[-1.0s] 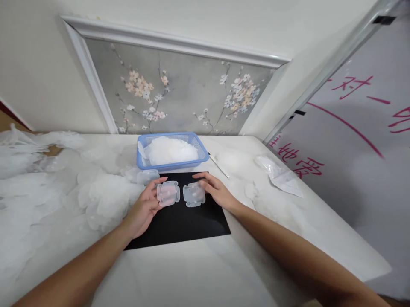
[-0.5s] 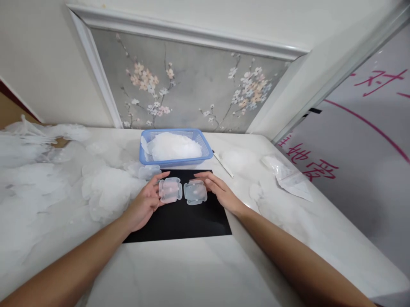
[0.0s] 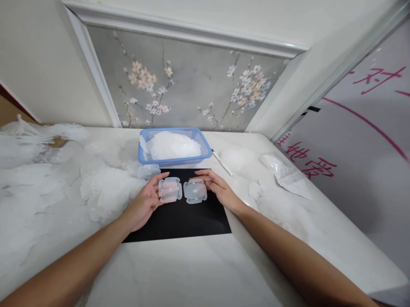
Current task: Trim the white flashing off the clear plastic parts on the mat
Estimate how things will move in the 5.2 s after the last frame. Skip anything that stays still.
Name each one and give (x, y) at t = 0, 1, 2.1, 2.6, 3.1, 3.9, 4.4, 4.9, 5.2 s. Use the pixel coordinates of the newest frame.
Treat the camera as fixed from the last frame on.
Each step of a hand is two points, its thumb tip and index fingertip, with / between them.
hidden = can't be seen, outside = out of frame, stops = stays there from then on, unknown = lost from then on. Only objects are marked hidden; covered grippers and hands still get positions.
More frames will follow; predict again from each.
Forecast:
clear plastic lid: (170, 190) (171, 192) (179, 201) hidden hidden hidden hidden hidden hidden
clear plastic lid: (195, 191) (200, 181) hidden hidden hidden hidden hidden hidden hidden
stack of clear plastic lids: hidden hidden hidden (168, 189) (208, 201) (210, 201) (210, 200) (208, 199) (207, 197)
clear plastic lid: hidden hidden hidden (151, 175) (185, 190) (185, 189) (185, 189) (184, 189) (191, 191)
left hand: (159, 206)/(168, 174) (165, 206)/(174, 177) (175, 195)/(175, 187) (142, 174)/(141, 166) (162, 194)/(168, 186) (151, 181)/(149, 180) (152, 191)/(154, 167) (155, 191)/(156, 165) (161, 188)/(159, 169)
right hand: (204, 179)/(196, 174) (205, 176)/(206, 173) (182, 197)/(182, 187) (150, 175)/(159, 178) (193, 193)/(185, 187) (195, 193)/(188, 186) (195, 191)/(190, 184) (191, 190)/(188, 184) (193, 186)/(194, 187)

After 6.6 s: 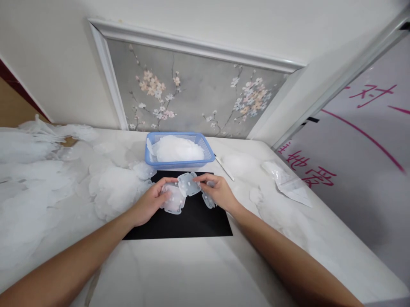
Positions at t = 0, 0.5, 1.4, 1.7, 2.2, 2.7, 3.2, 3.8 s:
stack of clear plastic lids: (209, 199) (213, 194) (219, 199) (220, 199) (219, 199) (210, 198) (199, 211) (211, 204)
small bunch of clear plastic lids: (173, 199) (173, 197) (168, 186) (168, 188) (168, 188) (169, 189) (170, 190) (174, 203)
clear plastic lid: (189, 183) (194, 181) (194, 192) (194, 191) (194, 191) hidden hidden hidden
left hand: (174, 192)/(178, 182) (173, 197)/(178, 180) (164, 185)/(166, 168) (163, 183)/(166, 168) (164, 181)/(167, 169) (161, 175)/(168, 170) (160, 175)/(170, 172) (170, 201)/(178, 182)
right hand: (197, 183)/(193, 181) (201, 180)/(200, 179) (199, 182)/(196, 183) (200, 182)/(196, 183) (200, 182)/(196, 183) (197, 182)/(197, 189) (184, 198)/(184, 200) (194, 189)/(192, 184)

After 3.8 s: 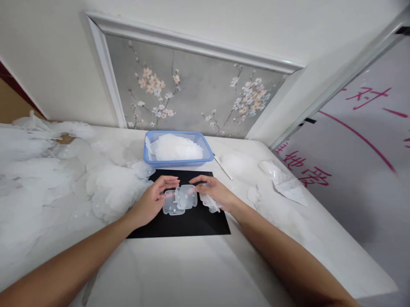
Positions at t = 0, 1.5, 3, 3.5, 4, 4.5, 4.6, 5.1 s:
stack of clear plastic lids: (210, 203) (214, 196) (212, 195) (216, 192) (194, 161) hidden hidden hidden
clear plastic lid: (186, 197) (194, 190) (194, 188) (198, 182) hidden hidden hidden hidden
left hand: (169, 200)/(177, 181) (173, 198)/(179, 175) (173, 194)/(176, 177) (170, 196)/(177, 181) (172, 194)/(171, 177) (171, 210)/(184, 213) (170, 212)/(184, 215) (145, 193)/(153, 199)
right hand: (193, 188)/(190, 183) (199, 182)/(198, 178) (198, 180)/(200, 177) (205, 175)/(205, 172) (180, 148)/(181, 143) (149, 147)/(149, 141) (148, 157)/(148, 145) (148, 177)/(149, 178)

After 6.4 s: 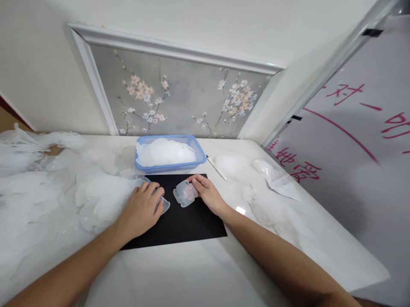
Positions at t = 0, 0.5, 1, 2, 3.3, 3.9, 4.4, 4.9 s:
clear plastic lid: (163, 205) (157, 215) stops
left hand: (160, 200)/(164, 198) (159, 189)/(153, 192) (159, 182)/(158, 180) (158, 183)/(158, 181) (155, 179)/(159, 180) (155, 181)/(159, 180) (157, 189)/(158, 176) (163, 203)/(168, 183)
right hand: (191, 178)/(187, 183) (191, 178)/(188, 182) (198, 173)/(196, 172) (189, 187)/(189, 175) (196, 182)/(192, 178) (202, 193)/(193, 175) (200, 190)/(192, 177) (188, 189)/(186, 189)

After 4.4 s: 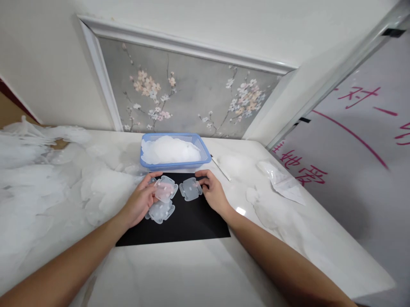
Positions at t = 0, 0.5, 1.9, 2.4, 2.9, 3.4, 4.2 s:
clear plastic lid: (190, 189) (185, 190) (197, 179) (183, 188) (189, 190) (198, 189) (197, 188)
clear plastic lid: (165, 188) (166, 192) (166, 191) (167, 196) (168, 199) (176, 195) (177, 196)
left hand: (162, 187)/(162, 173) (168, 201)/(172, 181) (161, 180)/(165, 186) (163, 182)/(163, 190) (164, 183)/(170, 190) (174, 209)/(174, 187) (173, 203)/(175, 194)
right hand: (204, 190)/(196, 176) (192, 187)/(190, 188) (198, 185)/(185, 180) (178, 200)/(170, 182) (182, 198)/(179, 198) (190, 193)/(188, 196) (190, 193)/(187, 194)

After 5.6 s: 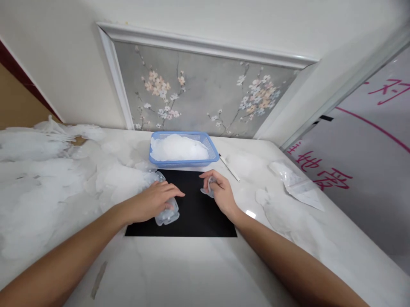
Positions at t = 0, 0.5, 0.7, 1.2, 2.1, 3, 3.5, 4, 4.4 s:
clear plastic lid: (209, 187) (195, 197) (203, 190) (201, 192) (210, 195) (215, 200) (215, 198) (207, 197) (200, 197)
clear plastic lid: (167, 216) (167, 216) (167, 216) (158, 218) (174, 188) (193, 183) (194, 183) hidden hidden
clear plastic lid: hidden hidden hidden hidden hidden (159, 178) (172, 186) (175, 188) (175, 189)
left hand: (172, 204)/(184, 199) (172, 187)/(174, 183) (172, 188)/(173, 181) (164, 211)/(172, 197) (164, 170)/(174, 176) (161, 187)/(163, 190) (167, 178)/(160, 187) (167, 181)/(166, 182) (168, 181)/(166, 182)
right hand: (210, 182)/(202, 178) (184, 200)/(182, 184) (194, 190)/(187, 188) (192, 194)/(188, 193) (204, 177)/(202, 182) (200, 185)/(196, 178) (201, 183)/(197, 177) (197, 186)/(206, 187) (189, 199)/(184, 187)

